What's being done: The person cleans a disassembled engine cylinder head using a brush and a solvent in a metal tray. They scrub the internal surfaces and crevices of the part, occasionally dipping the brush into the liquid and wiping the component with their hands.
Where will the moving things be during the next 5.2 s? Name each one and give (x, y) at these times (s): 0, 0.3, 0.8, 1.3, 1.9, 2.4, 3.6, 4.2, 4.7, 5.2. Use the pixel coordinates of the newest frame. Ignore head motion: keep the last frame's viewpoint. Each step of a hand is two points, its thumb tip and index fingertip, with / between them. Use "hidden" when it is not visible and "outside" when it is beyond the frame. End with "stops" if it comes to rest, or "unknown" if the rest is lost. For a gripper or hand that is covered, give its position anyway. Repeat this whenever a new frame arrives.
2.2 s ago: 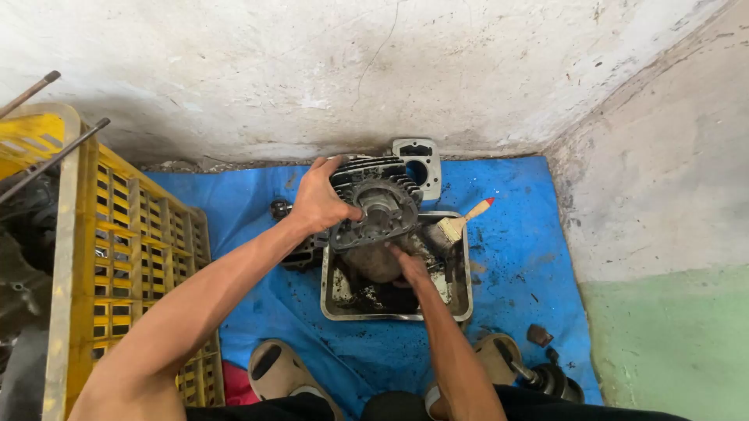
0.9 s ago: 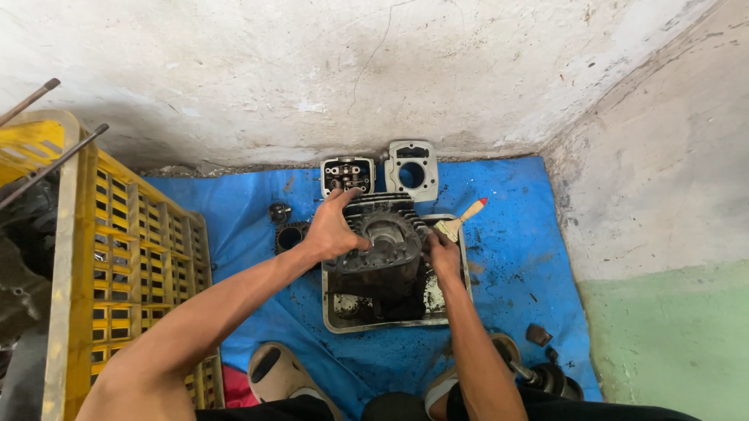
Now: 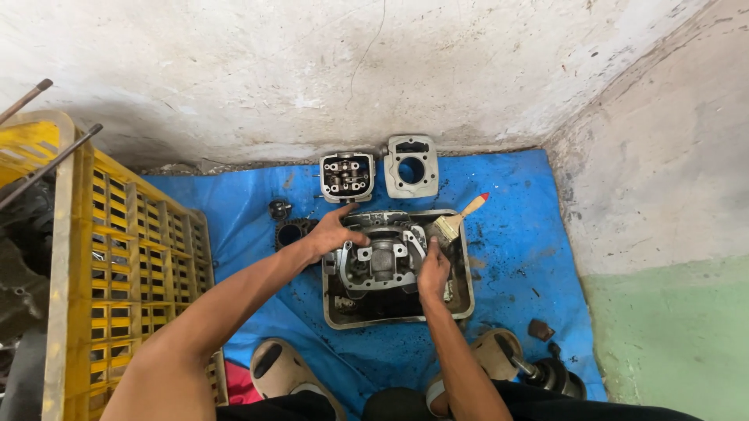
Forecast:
large finned engine cylinder head: (382, 253) (381, 252) (376, 259) (375, 249) (380, 251) (374, 246) stops
left hand: (366, 243)/(354, 205) (359, 224)/(342, 207) (342, 237)/(337, 226) (348, 238)/(329, 209) (341, 246)/(338, 217) (328, 235)/(329, 207) (346, 265)/(337, 224) (350, 265)/(340, 225) stops
right hand: (434, 238)/(419, 258) (437, 238)/(421, 250) (424, 236)/(419, 242) (421, 244)/(423, 233) (411, 261)/(420, 233) (410, 261)/(421, 231) (419, 237)/(416, 227) (386, 245)/(385, 231) (382, 239)/(385, 233) (384, 252)/(383, 235)

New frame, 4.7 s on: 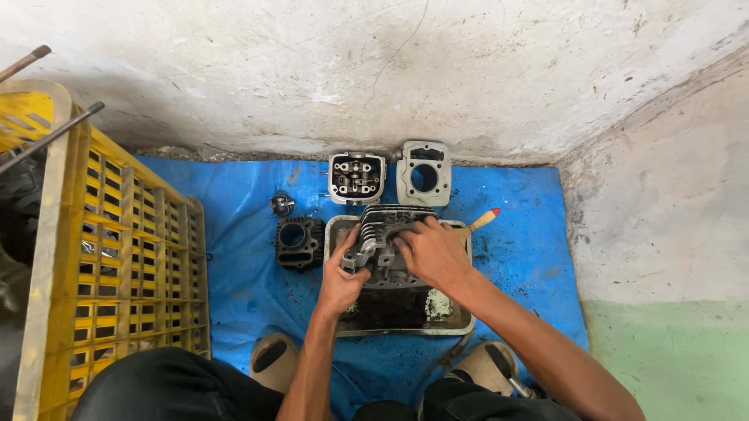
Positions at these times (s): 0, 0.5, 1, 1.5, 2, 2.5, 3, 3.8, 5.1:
right hand: (401, 246)/(404, 240) (402, 259)/(401, 242) (400, 247)/(393, 235) (412, 241)/(400, 235) (410, 242)/(410, 236) (413, 244)/(399, 234) (393, 258)/(386, 240) (396, 263)/(389, 239) (484, 224)/(494, 226)

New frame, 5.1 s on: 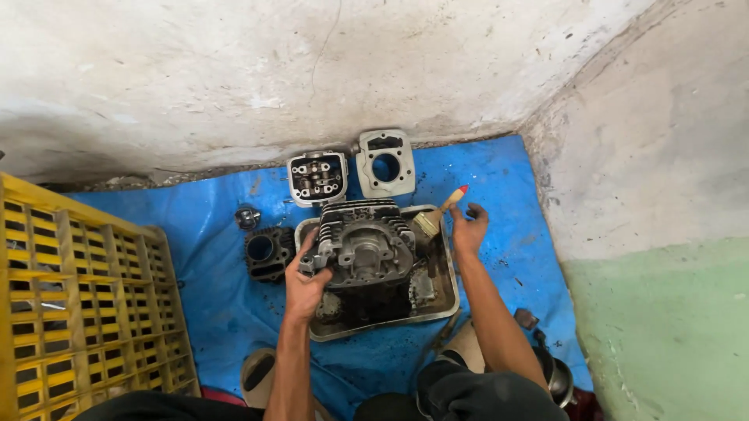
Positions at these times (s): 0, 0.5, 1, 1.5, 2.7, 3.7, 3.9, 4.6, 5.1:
large finned engine cylinder head: (365, 244) (365, 244) (359, 244) (357, 240) (357, 241) (350, 241) (353, 242) (359, 244) (361, 245)
wooden paintbrush with red tip: (440, 212) (425, 241) (363, 251) (353, 255) (360, 270) (361, 233) (346, 254) (369, 196) (389, 195)
right hand: (452, 204)/(464, 204) (420, 236)/(427, 231) (369, 257)/(363, 244) (352, 250)/(347, 245) (356, 269)/(346, 267) (360, 242)/(353, 234) (351, 251)/(343, 240) (359, 210)/(366, 199) (381, 213)/(396, 199)

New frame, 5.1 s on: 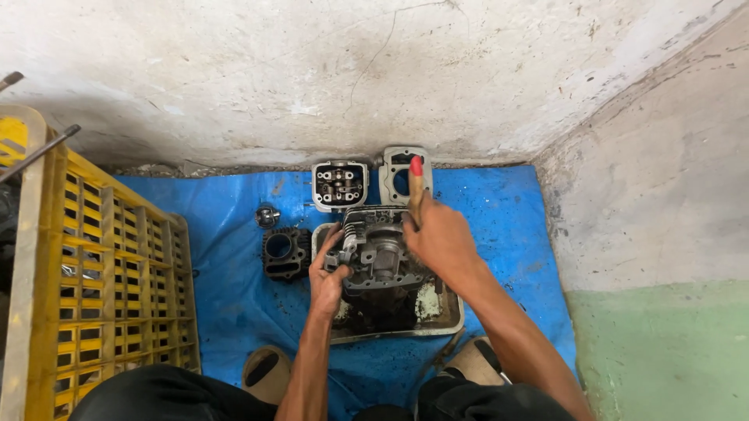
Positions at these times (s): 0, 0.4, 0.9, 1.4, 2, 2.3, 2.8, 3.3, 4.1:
wooden paintbrush with red tip: (415, 201) (456, 215) (457, 239) (482, 263) (463, 264) (455, 269) (447, 263) stops
left hand: (348, 275)/(345, 230) (347, 271)/(343, 230) (346, 272)/(340, 231) (344, 270)/(336, 232) (345, 269)/(336, 230) (346, 270)/(337, 232) (347, 275)/(341, 235) (358, 278)/(356, 241) (357, 272)/(354, 243)
right hand: (406, 219)/(420, 207) (429, 226)/(436, 225) (419, 249)/(426, 240) (453, 270)/(459, 268) (438, 271)/(450, 259) (424, 257)/(423, 245) (451, 235)/(449, 232) (395, 255)/(393, 246) (409, 240)/(411, 232)

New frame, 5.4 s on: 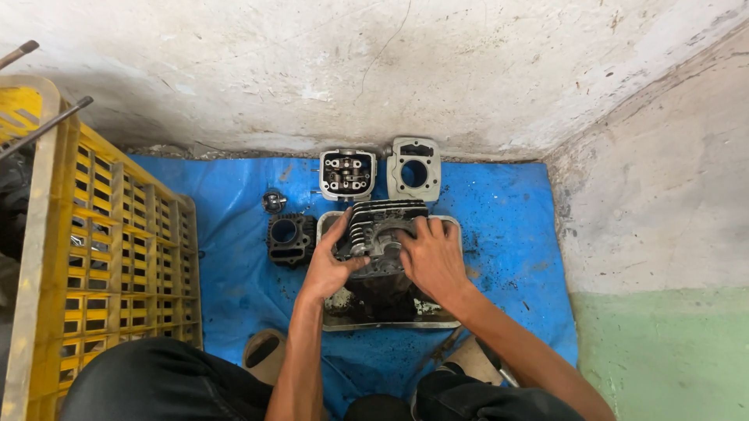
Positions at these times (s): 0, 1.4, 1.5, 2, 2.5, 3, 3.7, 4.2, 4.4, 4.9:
left hand: (371, 263)/(351, 209) (373, 258)/(352, 212) (373, 257)/(352, 213) (369, 262)/(355, 214) (372, 260)/(360, 216) (369, 262)/(374, 229) stops
right hand: (404, 255)/(401, 234) (392, 254)/(391, 231) (387, 258)/(388, 228) (394, 259)/(397, 228) (409, 259)/(410, 226) (410, 260)/(411, 229) (408, 261)/(400, 230) (394, 241)/(395, 236) (396, 249)/(396, 236) (408, 257)/(406, 233)

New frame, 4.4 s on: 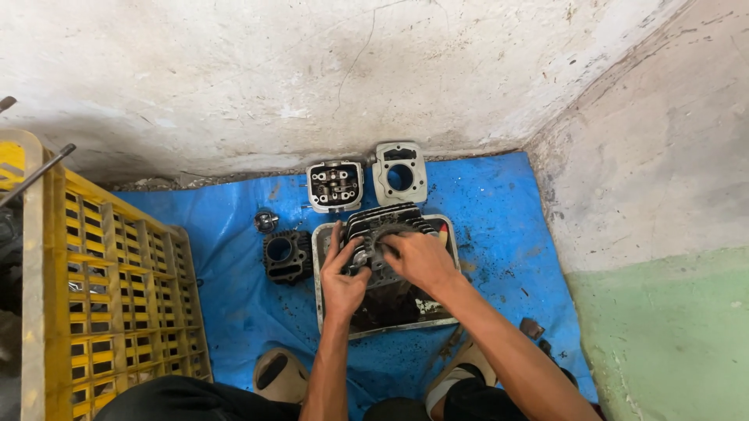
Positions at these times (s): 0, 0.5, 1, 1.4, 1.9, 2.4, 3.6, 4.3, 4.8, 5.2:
right hand: (385, 253)/(385, 241) (399, 260)/(393, 237) (402, 262)/(400, 232) (390, 266)/(385, 241) (392, 264)/(399, 232) (384, 266)/(378, 243) (392, 270)/(382, 234) (399, 262)/(405, 234) (403, 266)/(403, 233) (397, 269)/(390, 238)

